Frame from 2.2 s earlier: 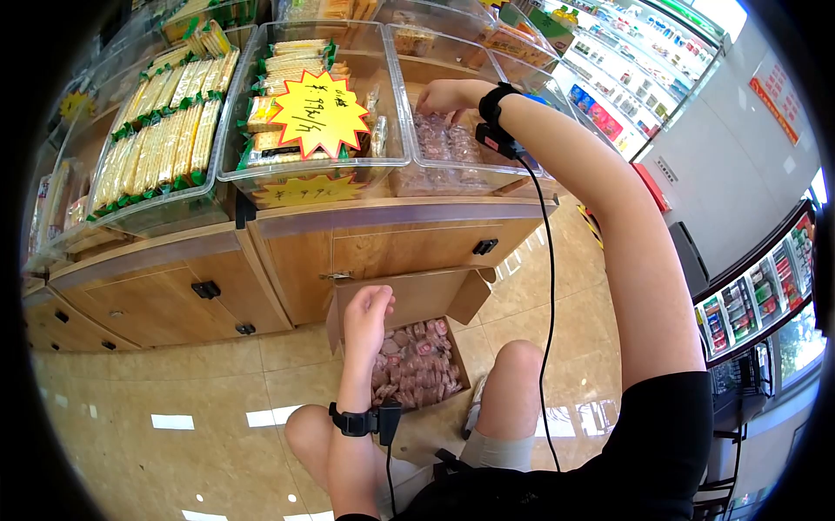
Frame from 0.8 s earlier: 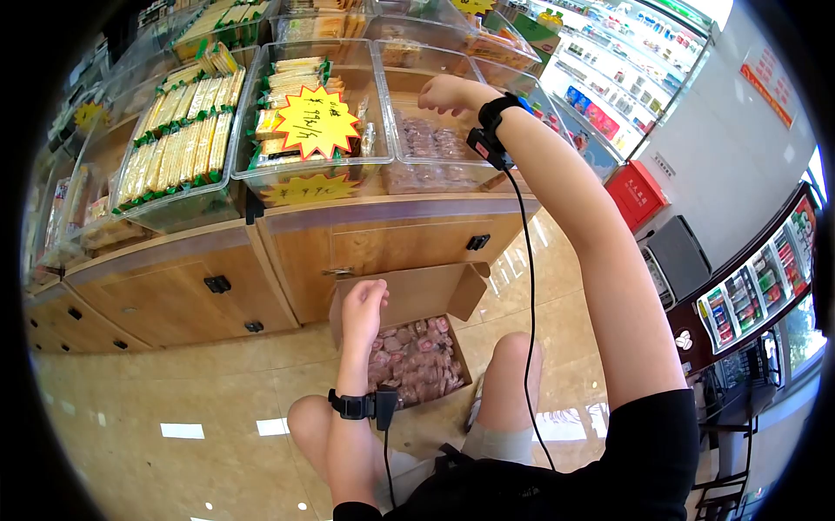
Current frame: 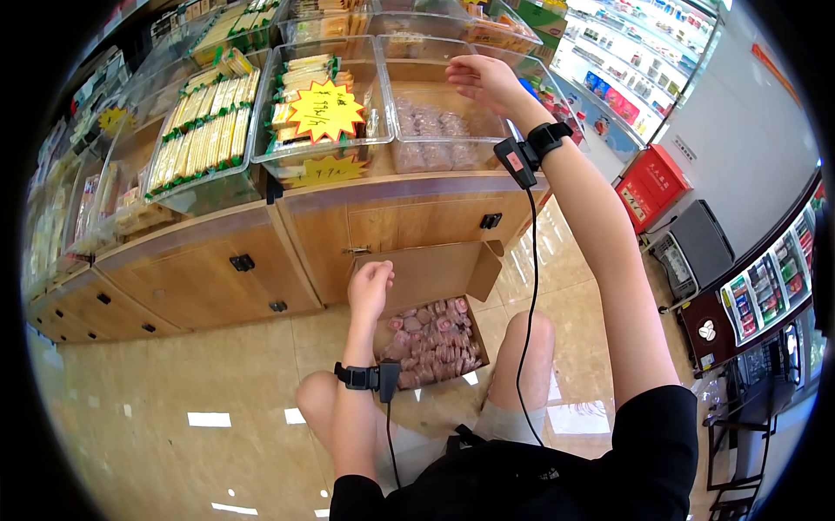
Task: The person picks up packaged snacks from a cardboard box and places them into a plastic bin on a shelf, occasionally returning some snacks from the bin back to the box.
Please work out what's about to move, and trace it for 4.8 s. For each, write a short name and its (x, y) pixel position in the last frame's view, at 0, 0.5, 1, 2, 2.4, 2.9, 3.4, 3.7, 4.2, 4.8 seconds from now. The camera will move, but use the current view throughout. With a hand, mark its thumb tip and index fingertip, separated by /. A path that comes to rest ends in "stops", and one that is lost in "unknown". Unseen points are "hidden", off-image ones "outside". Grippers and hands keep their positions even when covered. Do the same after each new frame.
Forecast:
left hand: (388, 263)/(391, 270) (395, 266)/(398, 272) (411, 266)/(412, 274) (418, 280)/(417, 288) (415, 283)/(414, 289) (401, 292)/(401, 299) (384, 311)/(385, 318) (389, 315)/(391, 322) stops
right hand: (462, 58)/(452, 64) (507, 93)/(496, 96) (527, 155)/(519, 157) (496, 237)/(488, 246) (481, 253)/(476, 262) (473, 258)/(469, 268) (480, 260)/(475, 268) (483, 260)/(479, 268) (478, 262)/(475, 270) (476, 262)/(472, 270)

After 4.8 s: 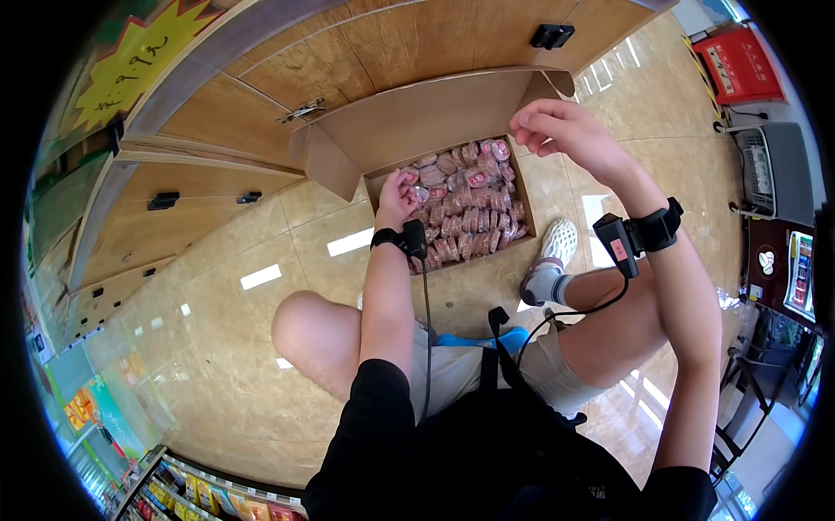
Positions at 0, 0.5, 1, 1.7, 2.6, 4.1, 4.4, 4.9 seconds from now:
round pink wrapped snack: (408, 176) (409, 178) (426, 178) (444, 163) (444, 127) hidden hidden hidden
left hand: (397, 168)/(407, 172) (397, 173)/(406, 178) (414, 171)/(425, 175) (414, 169)/(429, 165) (438, 183)/(450, 149) (316, 137)/(341, 129) (303, 138)/(330, 130) (266, 146)/(298, 132)
right hand: (526, 117)/(518, 129) (531, 124)/(522, 135) (538, 125)/(530, 134) (528, 143)/(519, 148) (473, 126)/(463, 118) unknown

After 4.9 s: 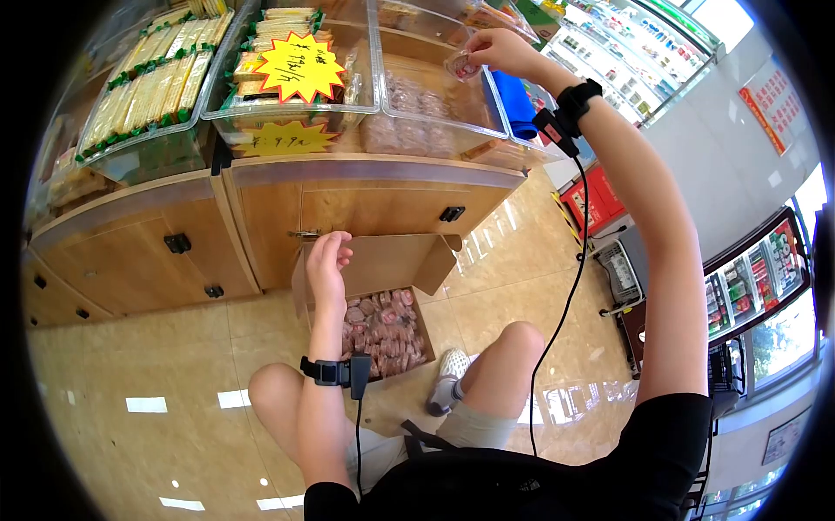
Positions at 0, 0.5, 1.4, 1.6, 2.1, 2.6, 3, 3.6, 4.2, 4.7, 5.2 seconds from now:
round pink wrapped snack: (463, 65) (440, 73) (425, 81) (425, 85) hidden hidden hidden hidden hidden hidden hidden
left hand: (333, 235)/(346, 236) (341, 227)/(353, 229) (335, 226)/(347, 227) (338, 225)/(350, 226) (345, 226)/(356, 226) (363, 237)/(372, 241) (372, 245)/(377, 249) (380, 258)/(380, 262) (374, 262)/(374, 264) (368, 271)/(368, 273) (362, 282)/(361, 283)
right hand: (468, 59)/(466, 51) (444, 66)/(442, 58) (437, 88)/(429, 86) (437, 88)/(423, 86) (441, 85)/(427, 76) (445, 84)/(444, 80) (453, 99)/(450, 94) (523, 135)/(516, 130) (502, 220)/(492, 218) (478, 250)/(470, 249) (441, 264)/(439, 263)

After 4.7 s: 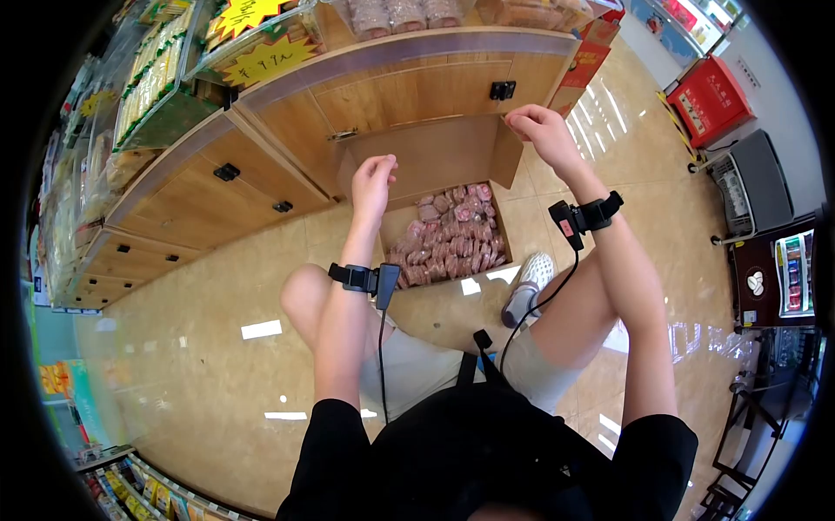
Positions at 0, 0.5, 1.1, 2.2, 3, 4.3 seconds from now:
round pink wrapped snack: (428, 212) (428, 212) (428, 212) (428, 212) (431, 209) (437, 180)
left hand: (390, 157)/(396, 159) (395, 171)/(398, 172) (405, 166)/(407, 169) (407, 207)/(406, 213) (428, 205)/(428, 210) (427, 176)/(433, 181)
right hand: (515, 119)/(509, 120) (479, 141)/(480, 142) (466, 147)/(474, 155) (480, 158)/(481, 159) (502, 163)/(502, 168) (495, 154)/(496, 157)

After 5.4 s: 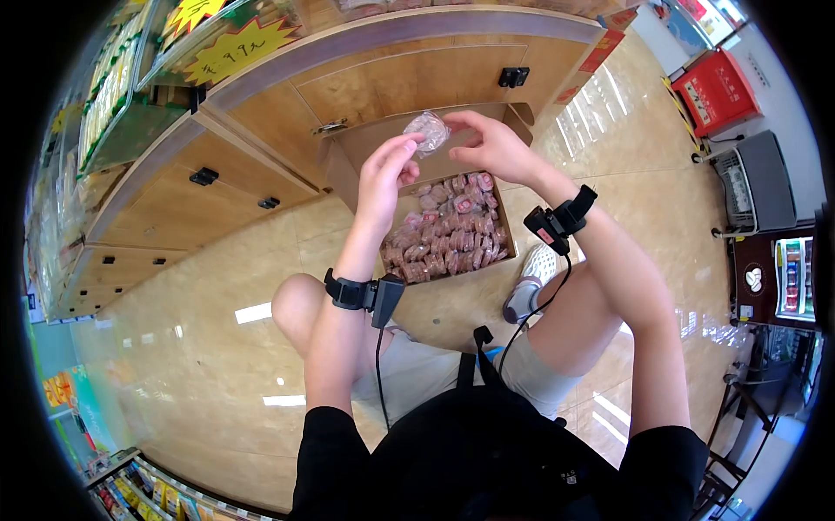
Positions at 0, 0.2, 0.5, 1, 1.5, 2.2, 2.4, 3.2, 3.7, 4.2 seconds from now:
round pink wrapped snack: (427, 133) (427, 137) (432, 147) (444, 142) (435, 153) (419, 36) outside outside outside outside
left hand: (408, 145)/(422, 140) (397, 138)/(419, 138) (395, 139)/(424, 144) (411, 140)/(429, 149) (418, 141)/(433, 149) (360, 115)/(384, 118) (352, 113)/(379, 114) (311, 111)/(348, 105) (298, 113)/(333, 107) (295, 114)/(331, 109)
right hand: (455, 154)/(447, 121) (452, 153)/(439, 114) (449, 148)/(439, 132) (455, 142)/(452, 133) (451, 152)/(446, 136) (439, 32)/(434, 20) outside outside outside outside

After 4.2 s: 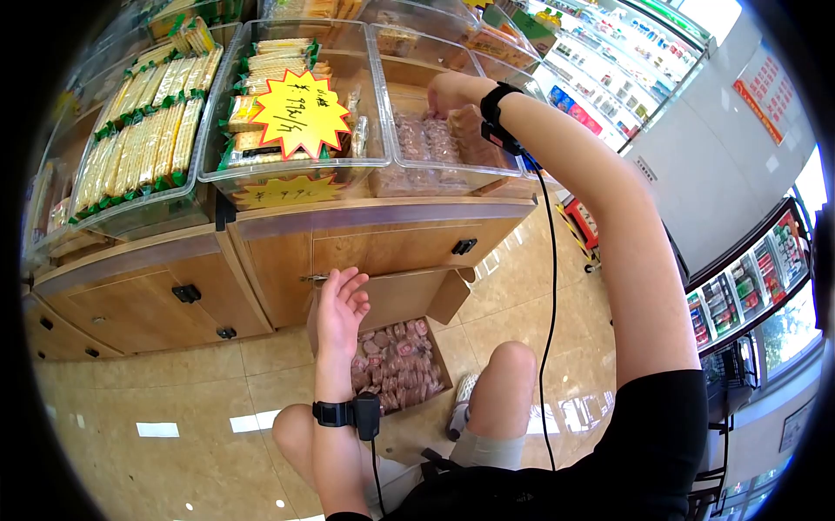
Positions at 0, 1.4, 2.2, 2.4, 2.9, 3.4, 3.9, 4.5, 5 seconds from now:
left hand: (332, 273)/(355, 273) (348, 272)/(368, 272) (360, 292)/(376, 295) (364, 298)/(378, 301) (373, 305)/(383, 307) (390, 307)/(394, 311) (388, 308)/(392, 313) (374, 317)/(376, 322) (362, 330)/(361, 337)
right hand: (447, 115)/(435, 109) (442, 94)/(435, 90) (493, 121)/(478, 122) (512, 133)/(498, 131) (509, 241)/(497, 238) (471, 282)/(465, 285) (458, 290)/(453, 292) (445, 297)/(440, 298) (461, 294)/(456, 293)

